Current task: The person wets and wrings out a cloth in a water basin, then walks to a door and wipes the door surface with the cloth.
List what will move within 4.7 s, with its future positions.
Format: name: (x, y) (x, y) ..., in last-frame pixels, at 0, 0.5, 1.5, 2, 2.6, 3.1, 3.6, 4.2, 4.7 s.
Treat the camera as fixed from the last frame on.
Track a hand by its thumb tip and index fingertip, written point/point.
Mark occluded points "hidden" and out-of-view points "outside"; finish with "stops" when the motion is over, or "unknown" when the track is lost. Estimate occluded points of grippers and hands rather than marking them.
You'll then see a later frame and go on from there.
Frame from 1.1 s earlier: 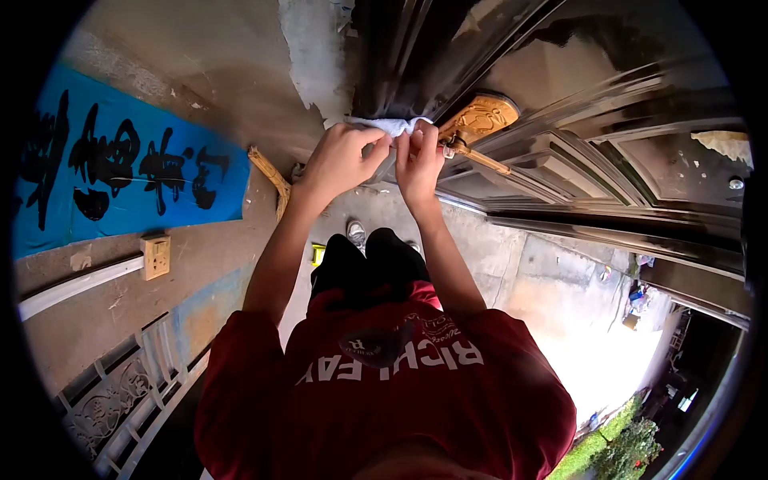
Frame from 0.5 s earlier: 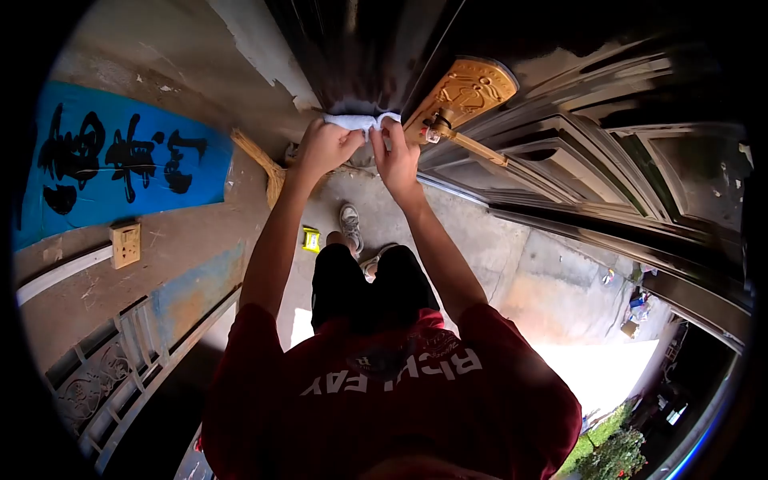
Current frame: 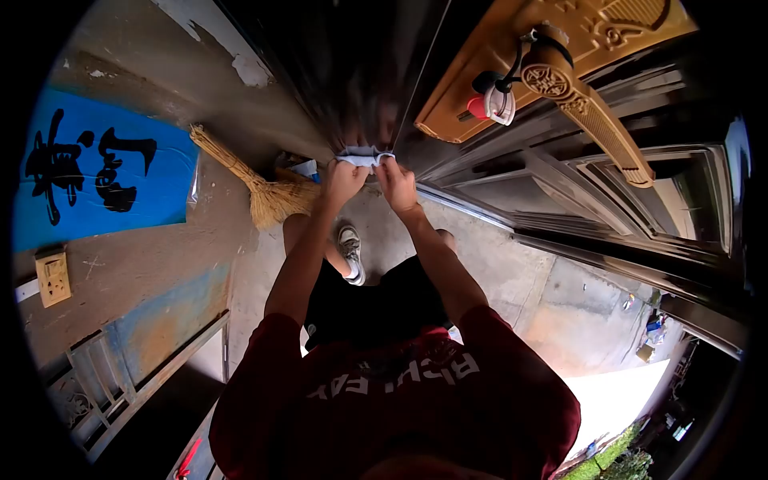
white cloth: (364, 160) (366, 172) (418, 127) (400, 167) (428, 168) (408, 167) (393, 172) (437, 175) (454, 177)
left hand: (367, 163)/(355, 172) (368, 174)/(362, 178) (423, 137)/(415, 144) (401, 169)/(397, 174) (433, 174)/(421, 179) (410, 170)/(403, 175) (396, 173)/(391, 178) (436, 178)/(426, 183) (454, 183)/(446, 184)
right hand: (377, 166)/(381, 162) (375, 178)/(379, 176) (431, 139)/(440, 138) (410, 175)/(413, 172) (441, 177)/(445, 174) (419, 176)/(424, 175) (401, 180)/(403, 178) (439, 187)/(444, 186) (462, 185)/(468, 185)

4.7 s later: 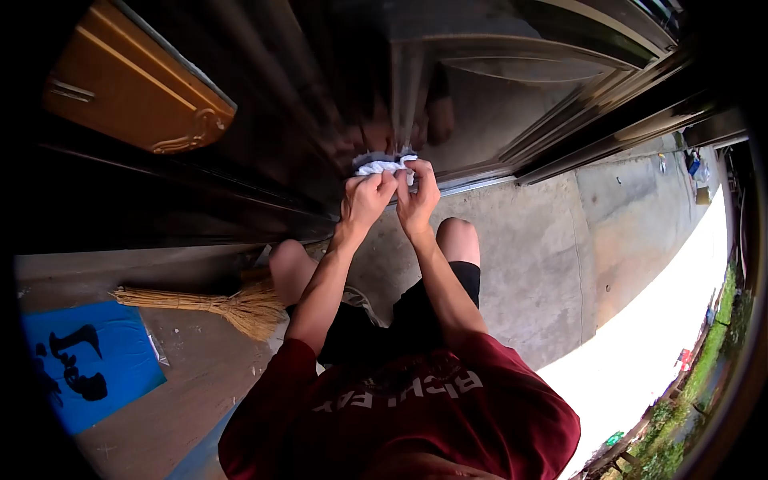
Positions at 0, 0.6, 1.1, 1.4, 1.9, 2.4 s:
white cloth: (385, 167) outside outside (520, 13) (618, 51) (391, 27)
left hand: (390, 174)/(382, 183) outside (382, 24)/(356, 73) (535, 33)/(512, 65) (626, 56)/(607, 80) (381, 107)/(404, 177)

